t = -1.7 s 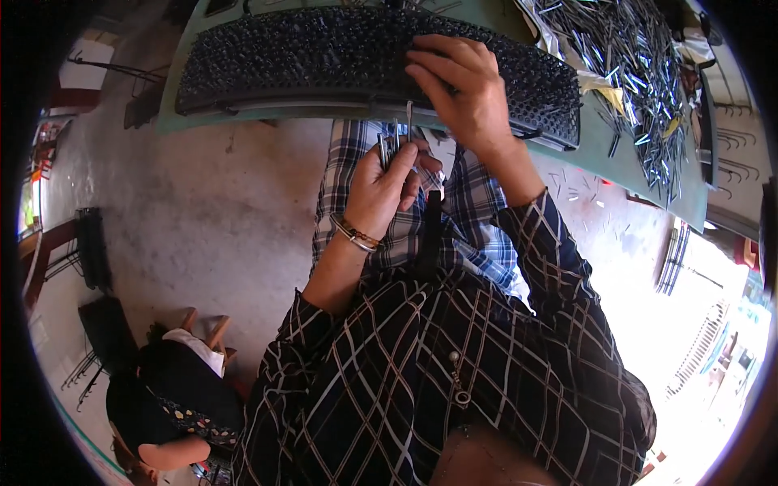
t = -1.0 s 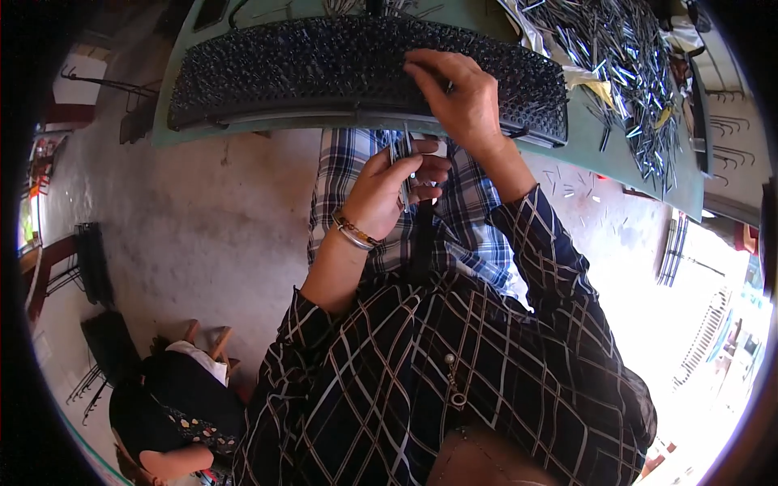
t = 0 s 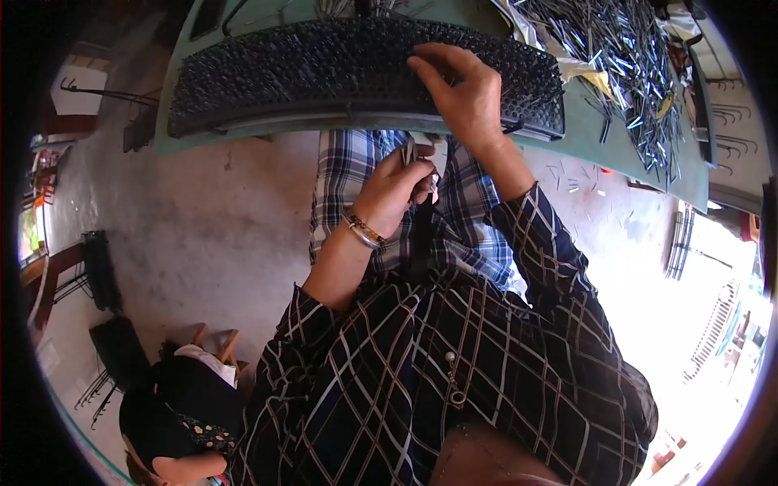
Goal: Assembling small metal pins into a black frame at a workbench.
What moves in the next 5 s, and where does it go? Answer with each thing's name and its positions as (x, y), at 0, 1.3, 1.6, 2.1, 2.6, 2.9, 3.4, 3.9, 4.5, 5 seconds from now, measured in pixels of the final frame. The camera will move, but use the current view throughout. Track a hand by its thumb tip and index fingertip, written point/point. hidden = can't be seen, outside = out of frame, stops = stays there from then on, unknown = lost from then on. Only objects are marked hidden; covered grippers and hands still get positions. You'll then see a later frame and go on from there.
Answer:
left hand: (426, 162)/(434, 155) (418, 152)/(433, 146) (418, 158)/(430, 144) (416, 152)/(429, 140) (425, 150)/(442, 145) (422, 155)/(440, 150) (419, 153)/(438, 147) (426, 154)/(446, 155) stops
right hand: (418, 64)/(422, 51) (442, 77)/(444, 64) (432, 65)/(438, 41) (425, 84)/(423, 67) (453, 67)/(455, 53) (441, 63)/(446, 49) (429, 80)/(432, 67) (427, 141)/(426, 137) (461, 71)/(463, 62) (448, 77)/(450, 62)

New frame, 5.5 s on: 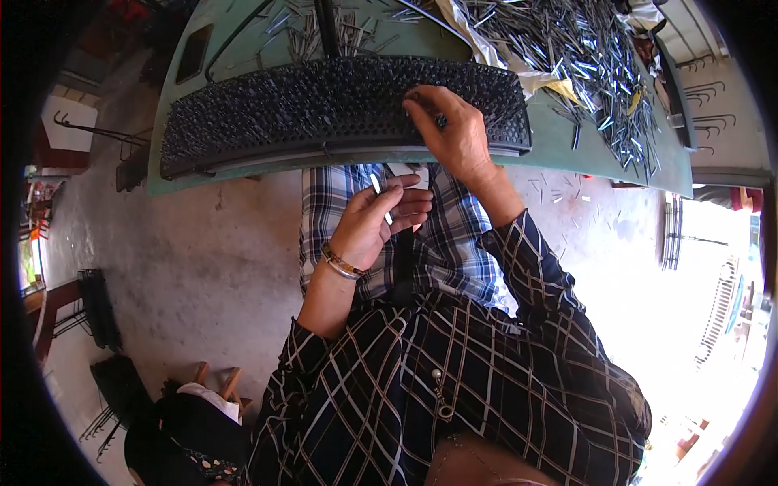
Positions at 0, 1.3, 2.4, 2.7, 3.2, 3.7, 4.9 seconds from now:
small bunch of metal pins: hidden (389, 193) (409, 174) (408, 178) (408, 181) hidden (411, 193)
right hand: (412, 108)/(415, 93) (420, 112)/(418, 96) (439, 148)/(434, 140) (441, 101)/(442, 90) (432, 114)/(431, 100) stops

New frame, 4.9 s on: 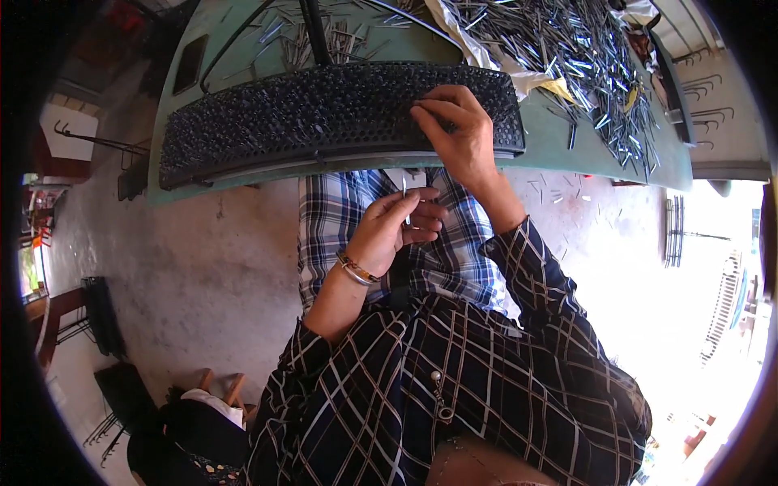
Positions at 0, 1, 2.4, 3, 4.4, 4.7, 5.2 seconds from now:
left hand: (414, 195)/(436, 195) (423, 191)/(441, 193) (291, 93)/(272, 67) (293, 96)/(278, 73) unknown
right hand: (420, 116)/(423, 107) (419, 166)/(417, 158) (444, 202)/(444, 195) (441, 208)/(441, 202) (435, 203)/(434, 203) stops

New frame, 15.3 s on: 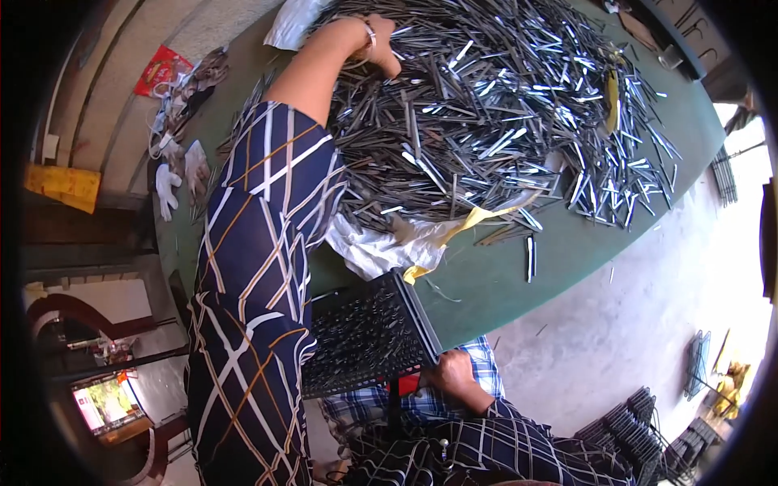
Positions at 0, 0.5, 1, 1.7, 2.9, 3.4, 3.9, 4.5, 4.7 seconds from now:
large handful of metal pins: hidden hidden hidden (369, 24) (372, 31) (387, 5) (494, 92) (496, 124) (470, 133)
left hand: (388, 76)/(384, 36) (395, 78)/(391, 47) (391, 45)/(385, 27) (391, 7)/(388, 17) (382, 8)/(385, 16) outside (541, 115)/(526, 99) (540, 144)/(525, 126) (493, 127)/(495, 134)
right hand: (423, 372)/(437, 365) (426, 371)/(440, 366) (425, 369)/(436, 362) (425, 366)/(437, 364) (428, 361)/(436, 361) (526, 302)/(495, 301) (518, 100)/(500, 89) (509, 130)/(485, 121) (509, 137)/(480, 125)

